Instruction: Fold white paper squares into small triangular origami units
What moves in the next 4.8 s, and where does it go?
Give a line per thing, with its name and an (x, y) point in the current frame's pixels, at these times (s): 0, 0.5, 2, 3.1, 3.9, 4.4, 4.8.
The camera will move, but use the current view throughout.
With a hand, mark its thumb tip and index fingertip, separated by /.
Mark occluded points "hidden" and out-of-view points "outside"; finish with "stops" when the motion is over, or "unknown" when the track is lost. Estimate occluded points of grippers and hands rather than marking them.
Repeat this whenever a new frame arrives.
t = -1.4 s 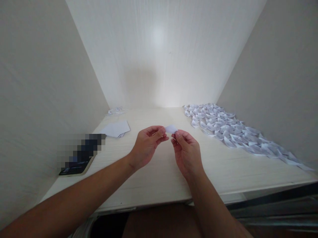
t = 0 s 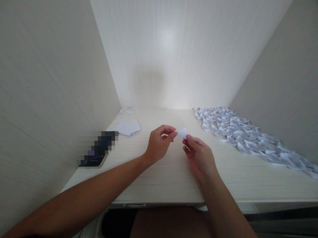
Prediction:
small folded white origami paper: (182, 134) (182, 134) (182, 132) (184, 135) (189, 137) (186, 136) (185, 135)
left hand: (178, 132)/(176, 131) (180, 137)/(180, 133) (182, 135)/(176, 130) (182, 139)/(179, 136) (182, 142)/(188, 139) (178, 138)/(183, 136) (180, 139)/(183, 135)
right hand: (186, 134)/(188, 138) (187, 134)/(188, 134) (182, 136)/(186, 130) (185, 137)/(189, 132) (192, 139)/(188, 134) (190, 139)/(191, 134) (189, 137)/(188, 135)

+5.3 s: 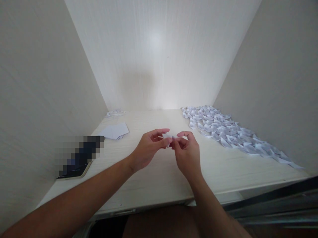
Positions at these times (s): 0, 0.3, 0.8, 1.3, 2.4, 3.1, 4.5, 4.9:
small folded white origami paper: (169, 138) (165, 140) (166, 139) (170, 136) (170, 136) (167, 139) (169, 145) (170, 147)
left hand: (172, 139)/(169, 130) (169, 137)/(166, 137) (169, 135)/(167, 134) (169, 144)/(169, 128) (167, 138)/(166, 141) (166, 132)/(165, 136) (173, 141)/(170, 148) (174, 143)/(170, 148)
right hand: (171, 135)/(176, 136) (169, 139)/(171, 138) (168, 138)/(167, 139) (171, 136)/(170, 139) (169, 137)/(168, 144) (167, 139)/(165, 146) (167, 146)/(167, 154) (166, 146)/(168, 157)

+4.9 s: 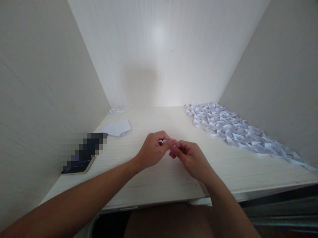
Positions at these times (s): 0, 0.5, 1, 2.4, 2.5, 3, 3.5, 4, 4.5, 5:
small folded white origami paper: (173, 145) (174, 141) (179, 136) (178, 144) (178, 144) (177, 140) (177, 139) (177, 136) stops
left hand: (178, 141)/(174, 146) (178, 139)/(171, 147) (176, 137)/(174, 144) (179, 150)/(179, 143) (179, 150)/(179, 142) (177, 143)/(175, 139) (176, 138)/(173, 139) (175, 138)/(172, 136) stops
right hand: (170, 144)/(172, 155) (174, 142)/(175, 151) (177, 139)/(178, 147) (178, 150)/(178, 140) (178, 151)/(178, 140) (178, 144)/(180, 140) (179, 140)/(180, 139) (180, 138)/(184, 134) (179, 137)/(185, 131) (179, 137)/(182, 132)

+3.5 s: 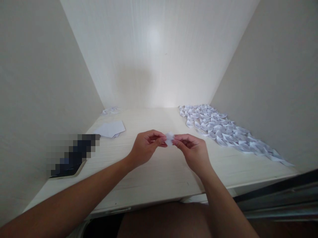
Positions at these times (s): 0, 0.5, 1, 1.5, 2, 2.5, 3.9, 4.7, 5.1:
small folded white origami paper: (169, 139) (170, 137) (169, 136) (169, 136) (168, 139) (169, 138) (171, 141) (166, 145) (165, 141)
right hand: (171, 140)/(173, 139) (172, 138)/(176, 134) (172, 137)/(177, 131) (171, 137)/(175, 133) (170, 138)/(172, 135) (172, 139)/(173, 136) (171, 140)/(172, 138) (167, 140)/(167, 143) (166, 141)/(167, 139)

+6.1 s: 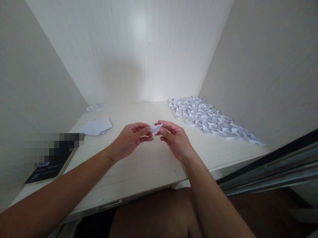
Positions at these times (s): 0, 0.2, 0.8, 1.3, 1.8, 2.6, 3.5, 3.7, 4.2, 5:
small folded white origami paper: (156, 129) (155, 130) (151, 126) (152, 128) (152, 131) (152, 137) (153, 138) (154, 138) (152, 138) (151, 134)
left hand: (151, 127)/(151, 128) (151, 127)/(151, 129) (147, 122)/(148, 121) (148, 127)/(149, 124) (149, 131)/(151, 127) (153, 139)/(150, 136) (156, 139)/(153, 137) (157, 138)/(154, 137) (154, 137)/(151, 135) (150, 133)/(147, 130)
right hand: (159, 128)/(158, 123) (158, 128)/(157, 127) (157, 125)/(158, 126) (156, 126)/(157, 126) (155, 130)/(156, 127) (152, 138)/(153, 135) (152, 138)/(153, 135) (153, 138)/(153, 135) (152, 136)/(150, 134) (152, 131)/(151, 136)

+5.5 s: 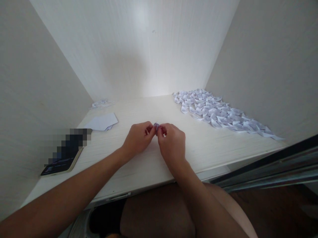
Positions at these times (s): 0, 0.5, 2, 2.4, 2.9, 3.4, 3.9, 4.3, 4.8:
small folded white origami paper: (156, 127) (157, 127) (161, 126) (161, 125) (162, 126) (160, 127) (160, 126) (162, 125) (162, 127)
left hand: (157, 127)/(154, 134) (157, 130)/(152, 138) (162, 130)/(159, 129) (162, 127)/(160, 124) (161, 128)/(160, 127) (162, 129)/(164, 127) stops
right hand: (160, 126)/(158, 130) (160, 129)/(157, 134) (171, 128)/(164, 130) (171, 127)/(164, 129) (165, 128)/(163, 126) (165, 128)/(161, 128) (165, 127)/(161, 128) (164, 125)/(163, 127) (164, 126)/(163, 127)

